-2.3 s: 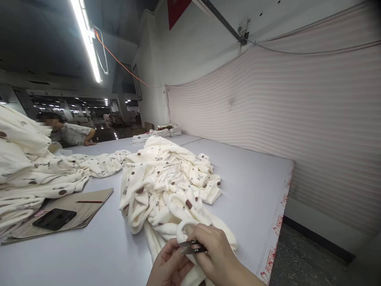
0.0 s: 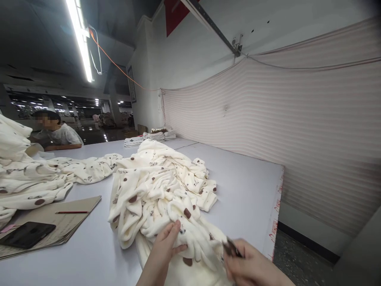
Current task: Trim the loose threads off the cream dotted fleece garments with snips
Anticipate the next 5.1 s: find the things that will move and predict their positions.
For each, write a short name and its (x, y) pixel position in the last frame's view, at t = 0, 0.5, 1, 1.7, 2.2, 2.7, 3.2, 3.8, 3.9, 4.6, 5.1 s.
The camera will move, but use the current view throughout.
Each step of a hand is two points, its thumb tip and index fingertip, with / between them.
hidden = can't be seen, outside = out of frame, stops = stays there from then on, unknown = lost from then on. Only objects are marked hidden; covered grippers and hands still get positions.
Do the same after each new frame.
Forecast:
black thread snips: (232, 249) (196, 283) (199, 269) (191, 268) (194, 257) (191, 240) (190, 251) (193, 261) (191, 264) (200, 251) (204, 231)
cream dotted fleece garment: (188, 229) (189, 244) (181, 251) (175, 249) (176, 250) (176, 241) (178, 238) (179, 240) (177, 239) (181, 235) (181, 235)
left hand: (182, 220)/(186, 226) (175, 214)/(176, 211) (182, 285)/(180, 278) (179, 277)/(175, 267) (179, 275)/(171, 263) (167, 259)/(178, 252) (167, 259)/(180, 244) (167, 255)/(183, 244) (166, 255)/(182, 244) (165, 252)/(180, 242) (178, 237)/(183, 230)
right hand: (221, 252)/(226, 265) outside/(187, 282) (194, 279)/(190, 273) (192, 273)/(186, 265) (194, 268)/(187, 257) (192, 242)/(189, 241) (188, 253)/(184, 248) (191, 267)/(186, 260) (192, 268)/(186, 259) (192, 256)/(197, 263) (196, 228)/(201, 239)

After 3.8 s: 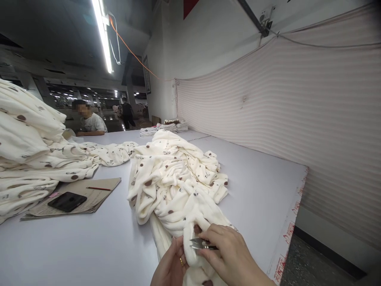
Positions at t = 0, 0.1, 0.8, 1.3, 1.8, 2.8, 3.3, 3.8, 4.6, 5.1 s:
black thread snips: (202, 244) (201, 247) (210, 237) (214, 219) (217, 216) (240, 205) (216, 198) (238, 223) (220, 227) (226, 228)
cream dotted fleece garment: (189, 224) (188, 223) (192, 220) (192, 219) (193, 211) (198, 211) (197, 215) stops
left hand: (178, 235)/(194, 228) (177, 234)/(193, 228) (176, 232)/(190, 226) (189, 221)/(193, 216) (197, 211)/(199, 203) (201, 204)/(201, 190) (207, 231)/(203, 236) (198, 238)/(188, 239) (195, 240)/(197, 235) (190, 227)/(197, 217)
right hand: (201, 249)/(196, 242) (202, 251)/(196, 242) (202, 239)/(207, 247) (206, 216)/(211, 226) (211, 215)/(207, 208) (228, 203)/(228, 214) (212, 196)/(211, 204) (227, 220)/(228, 230) (225, 233)/(213, 226) (216, 222)/(216, 232)

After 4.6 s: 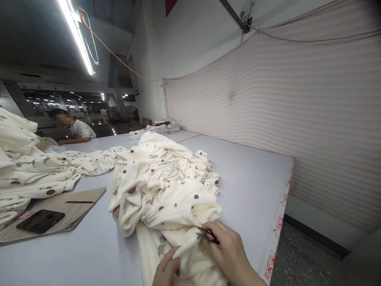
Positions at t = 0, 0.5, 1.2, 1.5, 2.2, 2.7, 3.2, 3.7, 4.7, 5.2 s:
black thread snips: (208, 234) (212, 236) (226, 267) (210, 240) (208, 245) (202, 249) (198, 251) (207, 247) (215, 238) (205, 248)
left hand: (180, 253)/(183, 246) (175, 239)/(182, 227) (179, 244)/(172, 240) (178, 245)/(172, 236) (180, 245)/(175, 233) (179, 249)/(172, 249) (180, 250)/(177, 239) (175, 239)/(184, 239) (189, 208)/(193, 209) (194, 258)/(187, 250)
right hand: (213, 240)/(200, 234) (201, 231)/(202, 241) (210, 271)/(211, 267) (213, 244)/(206, 236) (205, 246)/(199, 238) (199, 253)/(196, 248) (202, 255)/(193, 243) (200, 246)/(196, 239) (204, 240)/(205, 245) (200, 254)/(202, 256)

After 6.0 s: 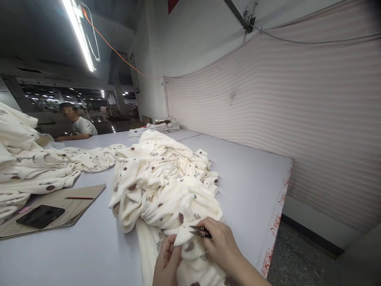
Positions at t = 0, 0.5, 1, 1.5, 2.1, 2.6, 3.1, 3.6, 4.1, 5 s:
black thread snips: (201, 231) (204, 233) (203, 236) (199, 244) (221, 199) (208, 266) (207, 274) (203, 267) (201, 263) (204, 261)
cream dotted fleece garment: (188, 222) (187, 218) (186, 217) (187, 218) (191, 219) (189, 230) (188, 239) (188, 239) (188, 238) (187, 231)
left hand: (182, 240)/(180, 234) (173, 223)/(171, 210) (172, 222)/(172, 207) (175, 224)/(172, 214) (186, 215)/(182, 218) (174, 223)/(175, 216) unknown
right hand: (207, 236)/(196, 232) (202, 235)/(197, 228) (198, 237)/(194, 232) (197, 242)/(196, 246) (217, 196)/(216, 201) (210, 281)/(205, 274) (206, 285)/(202, 280) (201, 276)/(196, 269) (201, 268)/(197, 267) (203, 267)/(198, 257)

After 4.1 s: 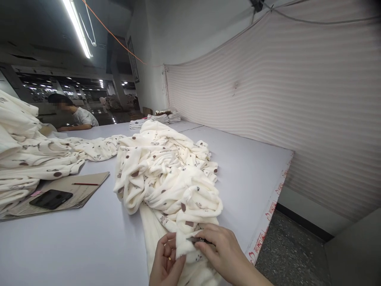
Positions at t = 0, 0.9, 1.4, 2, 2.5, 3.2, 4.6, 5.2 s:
black thread snips: (198, 239) (201, 238) (210, 240) (192, 237) (191, 233) (197, 220) (220, 208) (225, 225)
cream dotted fleece garment: (187, 218) (186, 213) (188, 215) (186, 214) (186, 213) (186, 212) (190, 209) (191, 209)
left hand: (184, 251)/(173, 235) (179, 231)/(174, 216) (181, 231)/(177, 226) (180, 231)/(180, 229) (179, 228)/(181, 226) (180, 226)/(187, 217) (195, 235)/(190, 231) (195, 225)/(194, 222)
right hand: (199, 243)/(194, 242) (200, 243)/(195, 234) (204, 241)/(198, 236) (188, 242)/(186, 241) (190, 238)/(187, 235) (189, 221)/(192, 224) (213, 206)/(213, 216) (212, 222)/(207, 217)

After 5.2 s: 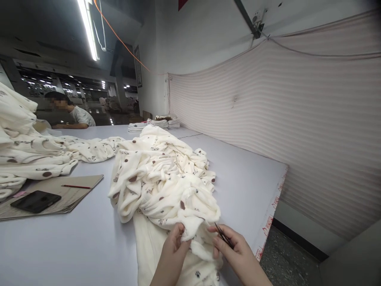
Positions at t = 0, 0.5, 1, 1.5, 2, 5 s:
black thread snips: (224, 237) (188, 273) (192, 246) (194, 235) (192, 247) (180, 280)
cream dotted fleece garment: (189, 218) (185, 218) (182, 231) (181, 225) (182, 225) (174, 248)
left hand: (193, 236)/(192, 233) (184, 227)/(187, 220) (178, 266)/(180, 264) (164, 238)/(167, 228) (158, 236)/(165, 222) unknown
right hand: (211, 233)/(206, 228) (189, 285)/(185, 274) (189, 248)/(189, 251) (190, 239)/(190, 236) (187, 250)/(182, 241) outside/(174, 285)

